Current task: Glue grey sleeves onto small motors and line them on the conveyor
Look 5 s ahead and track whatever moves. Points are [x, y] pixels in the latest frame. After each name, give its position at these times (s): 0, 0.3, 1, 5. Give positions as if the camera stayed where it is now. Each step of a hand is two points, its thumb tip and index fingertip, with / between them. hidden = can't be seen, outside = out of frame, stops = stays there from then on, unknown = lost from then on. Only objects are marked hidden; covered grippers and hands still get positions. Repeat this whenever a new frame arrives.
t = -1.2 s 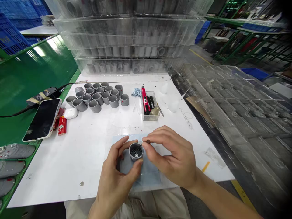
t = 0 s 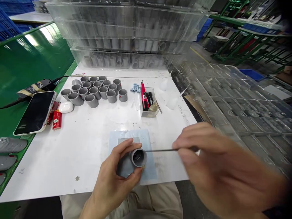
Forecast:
thin metal rod: [168, 150] [153, 154] [187, 136] [159, 102]
right hand: [176, 145]/[177, 144] [158, 151]/[155, 153] [201, 126]/[203, 128] [177, 114]/[181, 104]

